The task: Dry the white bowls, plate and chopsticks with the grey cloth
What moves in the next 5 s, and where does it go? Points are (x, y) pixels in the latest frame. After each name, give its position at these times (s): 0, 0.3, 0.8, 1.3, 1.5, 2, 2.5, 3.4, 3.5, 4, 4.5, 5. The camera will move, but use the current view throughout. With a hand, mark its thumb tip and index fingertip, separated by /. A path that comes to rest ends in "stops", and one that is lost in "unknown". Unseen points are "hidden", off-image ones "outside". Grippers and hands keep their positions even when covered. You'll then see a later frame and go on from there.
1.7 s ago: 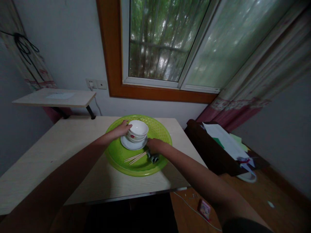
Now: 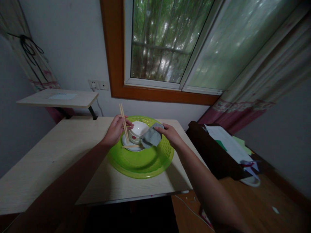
grey cloth: (152, 136) (154, 133) (147, 130) (141, 133) (138, 137) (152, 130) (146, 127) (150, 116) (149, 116) (139, 124) (156, 117) (142, 119)
pair of wooden chopsticks: (124, 123) (131, 121) (134, 126) (131, 123) (134, 124) (126, 127) (137, 125) (138, 122) (138, 123) (144, 116) (138, 118) (138, 123)
left hand: (125, 117)/(127, 118) (133, 122)/(136, 122) (143, 132)/(144, 131) (137, 128)/(139, 128) (139, 130)/(141, 129) (134, 121)/(132, 120) (141, 124)/(140, 131) (132, 126)/(132, 131) (131, 126)/(131, 130) (132, 123)/(131, 127) (129, 121)/(129, 122) (132, 124)/(134, 125)
right hand: (155, 127)/(156, 130) (156, 125)/(158, 127) (154, 121)/(153, 123) (156, 125)/(158, 124) (147, 132)/(146, 125) (154, 124)/(156, 126) (152, 119)/(149, 121) (154, 115)/(155, 117) (153, 115)/(154, 118) (144, 122)/(145, 123) (157, 117)/(156, 115) (146, 120)/(143, 119)

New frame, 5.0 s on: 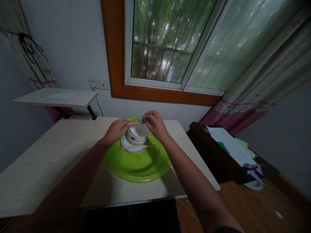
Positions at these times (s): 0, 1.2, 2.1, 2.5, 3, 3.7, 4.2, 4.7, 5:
grey cloth: (142, 119) (141, 128) (143, 129) (142, 128) (139, 126) (139, 126) (144, 124) (138, 126) (148, 123)
left hand: (132, 124)/(133, 125) (127, 125)/(128, 125) (125, 123)/(127, 124) (126, 123)/(128, 123) (128, 123)/(130, 123) (127, 122)/(129, 122) (124, 118)/(126, 120) (128, 123)/(130, 122) (123, 118)/(125, 119)
right hand: (146, 121)/(143, 120) (142, 126)/(142, 125) (144, 125)/(144, 123) (142, 124)/(142, 122) (139, 124)/(139, 122) (141, 123)/(141, 121) (146, 120)/(146, 118) (138, 124)/(137, 121) (151, 118)/(150, 116)

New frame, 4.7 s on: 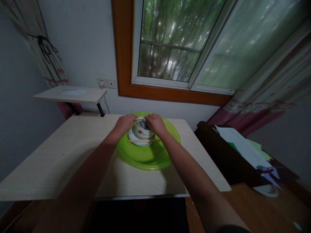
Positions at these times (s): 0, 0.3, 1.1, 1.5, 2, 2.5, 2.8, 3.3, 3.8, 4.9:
grey cloth: (145, 123) (155, 120) (145, 123) (145, 122) (153, 120) (146, 122) (149, 120) (159, 119) (150, 122) (148, 121)
pair of wooden chopsticks: (143, 118) (143, 115) (143, 119) (142, 119) (142, 115) (142, 117) (143, 116) (143, 108) (150, 112) (142, 119)
left hand: (136, 119)/(137, 119) (130, 115)/(132, 116) (137, 120)/(136, 122) (137, 120)/(137, 122) (130, 115)/(130, 117) (135, 118)/(135, 121) (133, 115)/(133, 118) (129, 113)/(130, 115) (138, 119)/(139, 122) (139, 122)/(140, 114)
right hand: (145, 121)/(144, 119) (158, 116)/(157, 114) (145, 119)/(145, 119) (143, 122)/(141, 118) (154, 118)/(152, 115) (146, 121)/(143, 117) (149, 120)/(146, 115) (161, 114)/(164, 113) (152, 117)/(150, 113) (148, 122)/(145, 120)

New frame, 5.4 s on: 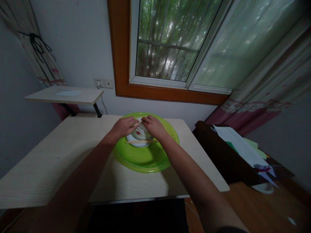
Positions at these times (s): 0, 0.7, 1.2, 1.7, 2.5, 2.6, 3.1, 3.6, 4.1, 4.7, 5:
grey cloth: (144, 122) (155, 118) (152, 123) (149, 120) (152, 120) (149, 119) (145, 125) (144, 124) (150, 124) (147, 124) (150, 123)
pair of wooden chopsticks: (138, 124) (142, 117) (143, 120) (141, 119) (141, 117) (141, 118) (141, 121) (140, 122) (141, 116) (142, 118) (140, 116)
left hand: (138, 126)/(138, 123) (134, 119)/(134, 119) (135, 121)/(136, 122) (134, 120)/(135, 120) (134, 119)/(135, 119) (135, 121)/(136, 120) (136, 123)/(137, 122) (136, 124)/(136, 122) (129, 117)/(131, 116) (131, 119)/(133, 118) (129, 117)/(131, 116)
right hand: (144, 126)/(141, 124) (158, 113)/(157, 110) (151, 117)/(151, 116) (149, 120)/(148, 117) (159, 113)/(160, 113) (155, 114)/(157, 112) (143, 122)/(141, 120) (141, 124)/(140, 121) (151, 119)/(151, 117) (147, 120)/(147, 117) (155, 119)/(151, 115)

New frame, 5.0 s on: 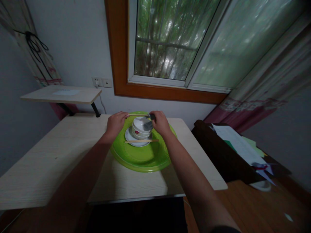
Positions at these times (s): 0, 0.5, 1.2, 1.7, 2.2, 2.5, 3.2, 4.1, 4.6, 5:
grey cloth: (149, 122) (149, 121) (141, 124) (145, 123) (146, 122) (148, 121) (148, 121) (141, 122) stops
left hand: (127, 116)/(130, 115) (128, 116)/(129, 116) (132, 121)/(135, 120) (131, 118)/(132, 118) (128, 115)/(130, 116) (126, 114)/(128, 115) (124, 113)/(127, 114) (132, 120)/(134, 121) (131, 119)/(133, 119) (132, 121)/(133, 122)
right hand: (153, 118)/(149, 114) (154, 115)/(152, 115) (140, 124)/(137, 120) (146, 120)/(144, 118) (147, 118)/(145, 115) (151, 117)/(148, 114) (152, 117)/(149, 114) (143, 121)/(140, 119) stops

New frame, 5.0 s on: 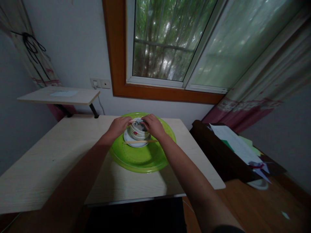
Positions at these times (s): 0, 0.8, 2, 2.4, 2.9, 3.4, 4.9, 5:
left hand: (130, 122)/(132, 122) (129, 120)/(130, 120) (132, 121)/(133, 124) (131, 120)/(132, 122) (126, 116)/(128, 118) (131, 121)/(133, 122) (129, 119)/(131, 121) (131, 121)/(133, 123)
right hand: (141, 123)/(140, 121) (146, 120)/(143, 117) (142, 122)/(139, 120) (142, 122)/(139, 119) (148, 119)/(146, 117) (139, 124)/(136, 121) stops

